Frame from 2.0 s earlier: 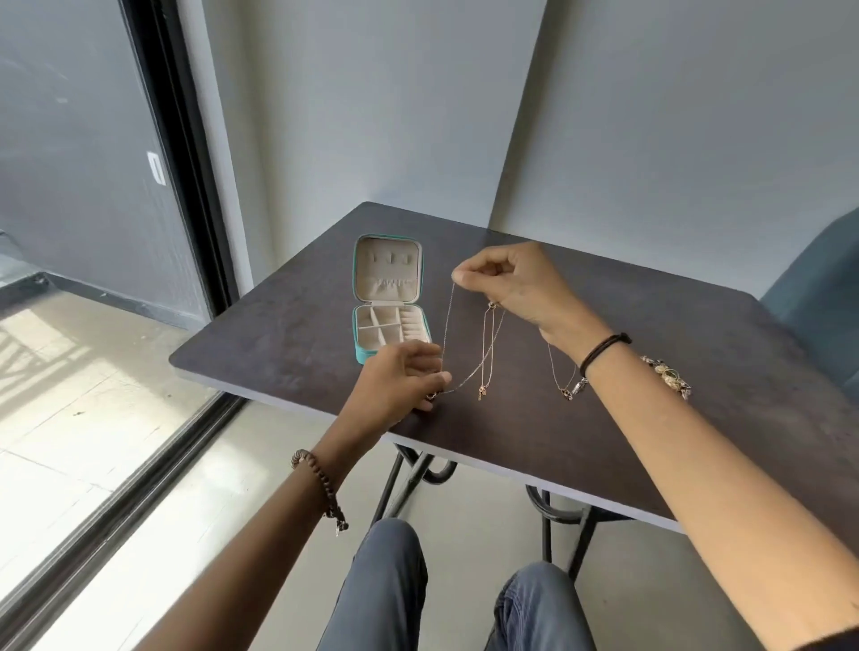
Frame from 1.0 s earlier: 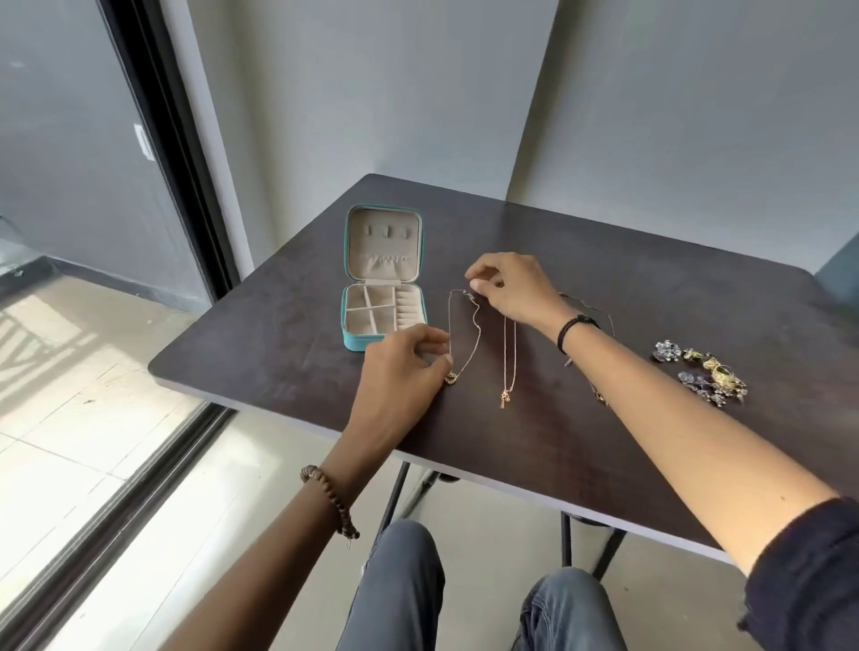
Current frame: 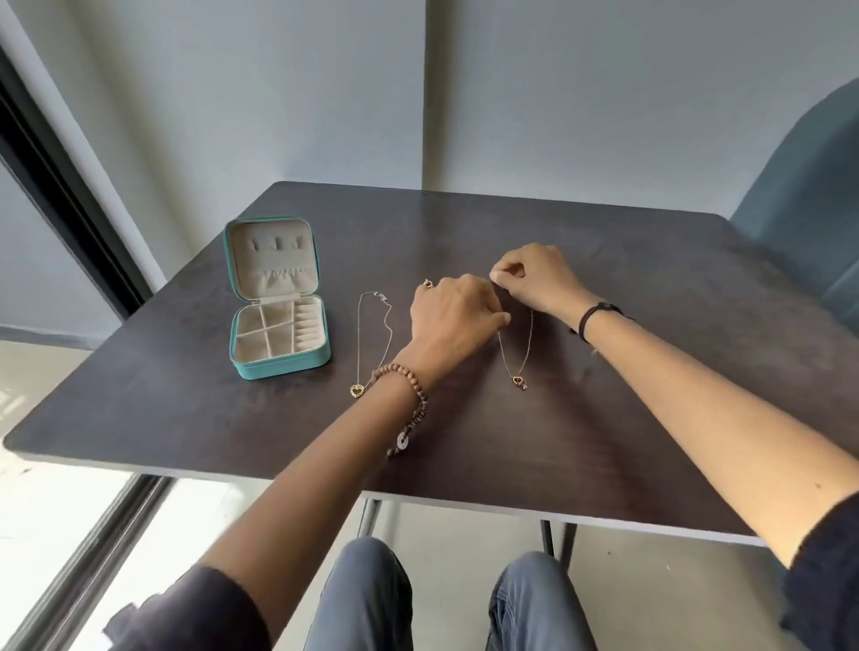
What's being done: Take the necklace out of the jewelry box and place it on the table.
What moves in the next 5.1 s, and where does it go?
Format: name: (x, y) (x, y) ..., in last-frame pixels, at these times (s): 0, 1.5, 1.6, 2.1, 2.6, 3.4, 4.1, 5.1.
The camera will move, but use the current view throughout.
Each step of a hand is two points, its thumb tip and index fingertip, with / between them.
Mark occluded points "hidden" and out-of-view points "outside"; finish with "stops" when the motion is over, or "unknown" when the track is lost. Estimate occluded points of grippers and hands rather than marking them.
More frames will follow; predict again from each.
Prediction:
thin necklace with small charm pendant: (514, 336) (558, 347) (568, 346) (605, 316) (571, 324) (543, 333) (531, 344) (524, 336)
left hand: (505, 310)/(496, 311) (552, 273)/(552, 275) (560, 286)/(562, 289) (548, 351)/(557, 359) (507, 374)/(514, 390) (513, 387)/(516, 382) (533, 383)/(520, 394) (544, 391)/(530, 400)
right hand: (496, 274)/(493, 281) (549, 220)/(532, 212) (555, 214)/(540, 204) (585, 194)/(590, 182) (582, 199)/(585, 186) (530, 250)/(531, 238) (501, 287)/(500, 279) (500, 283)/(500, 275)

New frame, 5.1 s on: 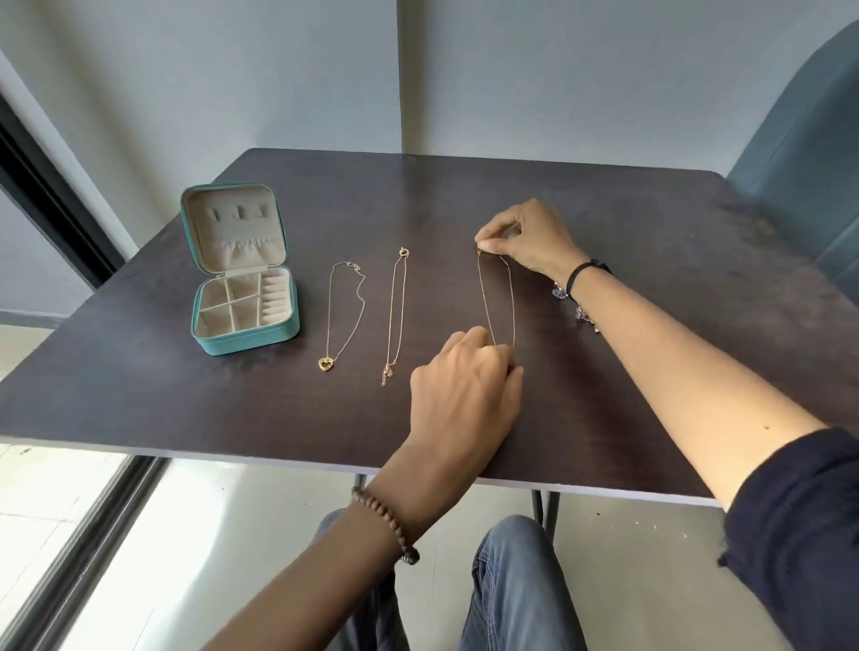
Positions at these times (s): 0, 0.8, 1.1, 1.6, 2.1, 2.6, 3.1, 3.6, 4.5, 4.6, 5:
rose gold necklace with ring pendant: (396, 315) (396, 315) (367, 317) (350, 334) (235, 474) hidden hidden hidden hidden hidden hidden
thin necklace with small charm pendant: (497, 303) (495, 328) stops
left hand: (517, 360)/(503, 370) (457, 324)/(442, 319) (383, 299)/(388, 302) (360, 302)/(369, 306) (417, 248)/(420, 253) (379, 269)/(384, 284) (317, 184)/(325, 186) (522, 107)/(500, 155) (434, 233)/(436, 235) (444, 299)/(444, 290) (443, 360)/(447, 350)
right hand: (479, 249)/(479, 242) (437, 247)/(434, 248) (401, 247)/(400, 243) (415, 257)/(413, 264) (410, 216)/(408, 213) (499, 139)/(495, 136) (531, 198)/(528, 192) (464, 190)/(450, 182) (448, 105)/(433, 141) (440, 99)/(429, 131) (461, 91)/(466, 102)

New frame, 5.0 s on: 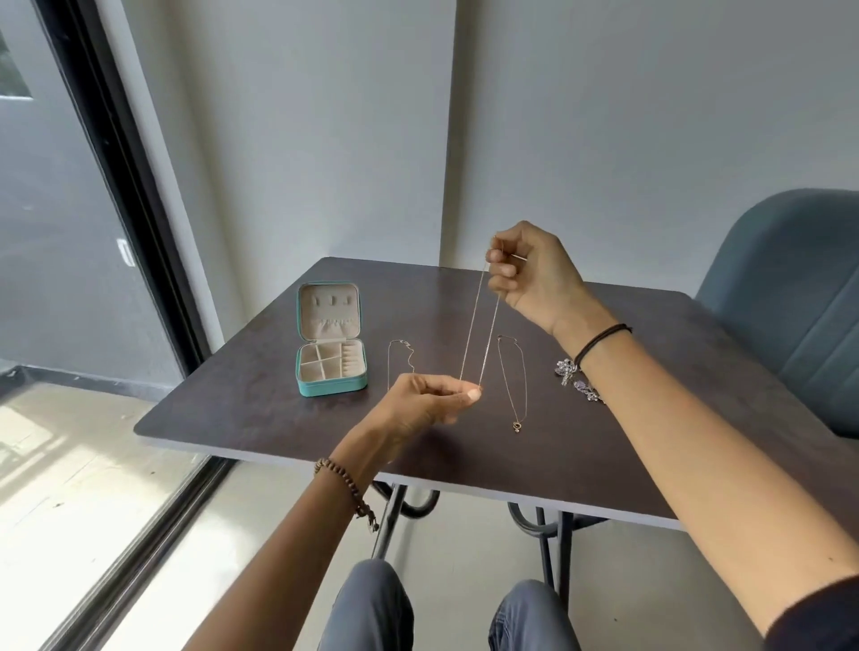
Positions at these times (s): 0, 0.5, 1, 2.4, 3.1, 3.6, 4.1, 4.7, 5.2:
rose gold necklace with ring pendant: (478, 328) (470, 334) (462, 339) (452, 356) (452, 358) (454, 357) (455, 358) (455, 368) (452, 375)
left hand: (477, 398)/(479, 394) (459, 415)/(465, 401) (449, 412)/(456, 403) (447, 414)/(450, 409) (449, 407)/(456, 411) (468, 400)/(461, 400) (474, 400)/(460, 400) (465, 409)/(450, 396) (382, 386)/(380, 386)
right hand: (495, 242)/(498, 248) (482, 249)/(483, 255) (471, 276)/(474, 280) (450, 314)/(451, 314) (448, 333)/(447, 334) (451, 331)/(451, 331) (450, 331)/(450, 330) (457, 326)/(452, 329) (403, 335)/(408, 344)

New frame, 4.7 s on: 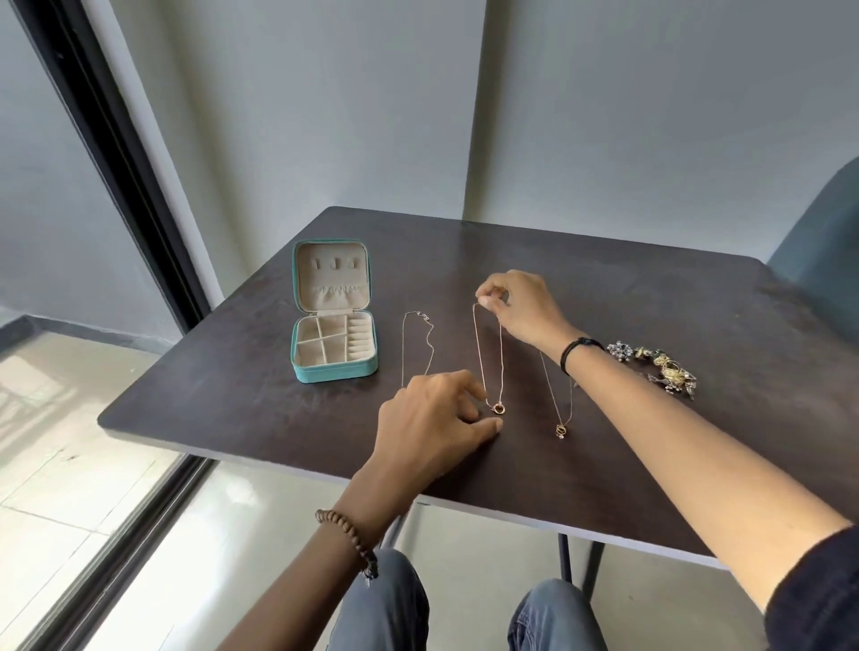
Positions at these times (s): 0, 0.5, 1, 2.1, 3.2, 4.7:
gold necklace with heart pendant: (416, 352) (416, 352) (415, 358) (397, 378) (427, 312) (427, 330)
left hand: (499, 411)/(480, 391) (396, 379)/(393, 377) (387, 387)/(381, 385) (400, 303)/(400, 285) (418, 385)/(424, 389) (423, 380)/(428, 398)
right hand: (487, 298)/(481, 301) (422, 308)/(427, 317) (424, 317)/(431, 308) (398, 296)/(392, 292) (441, 227)/(436, 217) (432, 263)/(438, 272)

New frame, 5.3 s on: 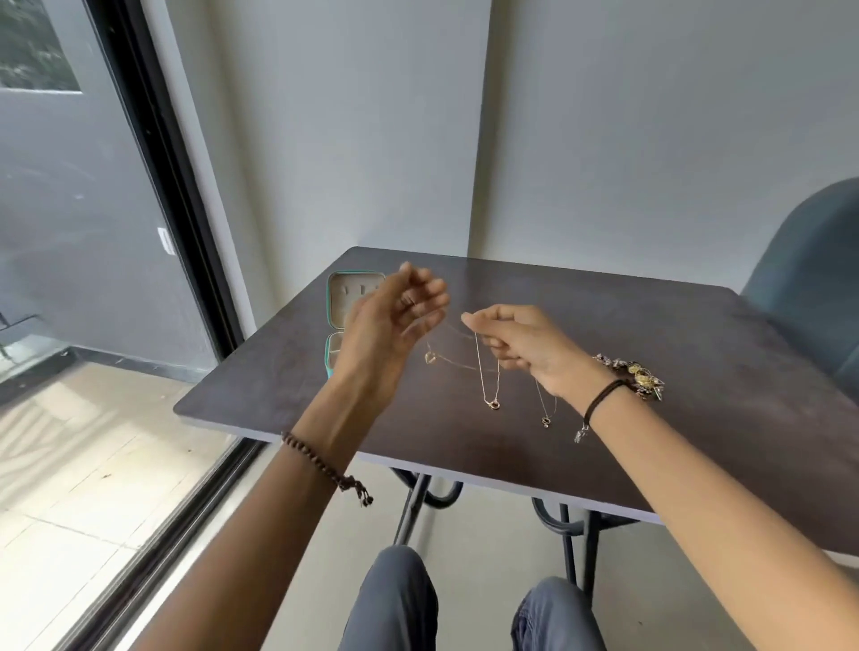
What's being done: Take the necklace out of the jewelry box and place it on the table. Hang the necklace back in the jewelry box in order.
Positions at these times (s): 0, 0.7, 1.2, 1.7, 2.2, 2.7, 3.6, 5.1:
gold necklace with heart pendant: (454, 344) (459, 345) (495, 369) (508, 371) (494, 361) (489, 355) (424, 320) (373, 320)
left hand: (411, 268)/(430, 278) (426, 245)/(446, 247) (492, 308)/(503, 328) (504, 296)/(526, 351) (512, 280)/(534, 327) (494, 305)/(498, 324) (312, 298)/(316, 303) (357, 320)/(365, 323)
right hand: (462, 317)/(471, 327) (512, 389)/(499, 365) (509, 334)/(503, 313) (515, 325)/(522, 310) (514, 322)/(496, 318) (499, 319)/(483, 323) (411, 274)/(418, 293) (359, 292)/(365, 297)

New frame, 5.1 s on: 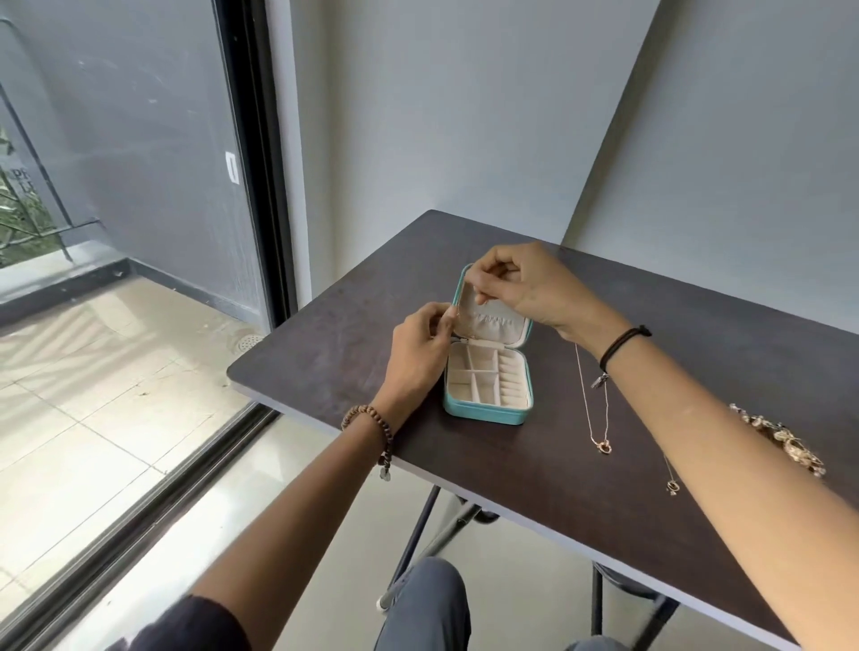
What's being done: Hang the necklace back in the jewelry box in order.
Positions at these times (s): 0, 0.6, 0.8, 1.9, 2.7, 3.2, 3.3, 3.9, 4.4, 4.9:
rose gold necklace with ring pendant: (595, 400) (595, 400) (595, 400) (595, 400) (595, 400) (595, 400) (595, 400) (598, 401) (621, 399) (688, 380)
left hand: (451, 307)/(457, 312) (449, 311)/(456, 316) (447, 312)/(455, 316) (447, 307)/(452, 310) (554, 336)/(560, 339) (589, 328)/(591, 320) (588, 326)/(585, 320) (586, 332)/(584, 323) (612, 331)/(628, 338) (660, 261)/(663, 258)
right hand: (468, 277)/(471, 284) (481, 279)/(490, 280) (485, 276)/(488, 277) (484, 339)/(487, 336) (557, 353)/(564, 352) (631, 341)/(624, 337) (624, 338)/(618, 335) (605, 341)/(607, 344) (639, 332)/(635, 325) (695, 341)/(661, 361)

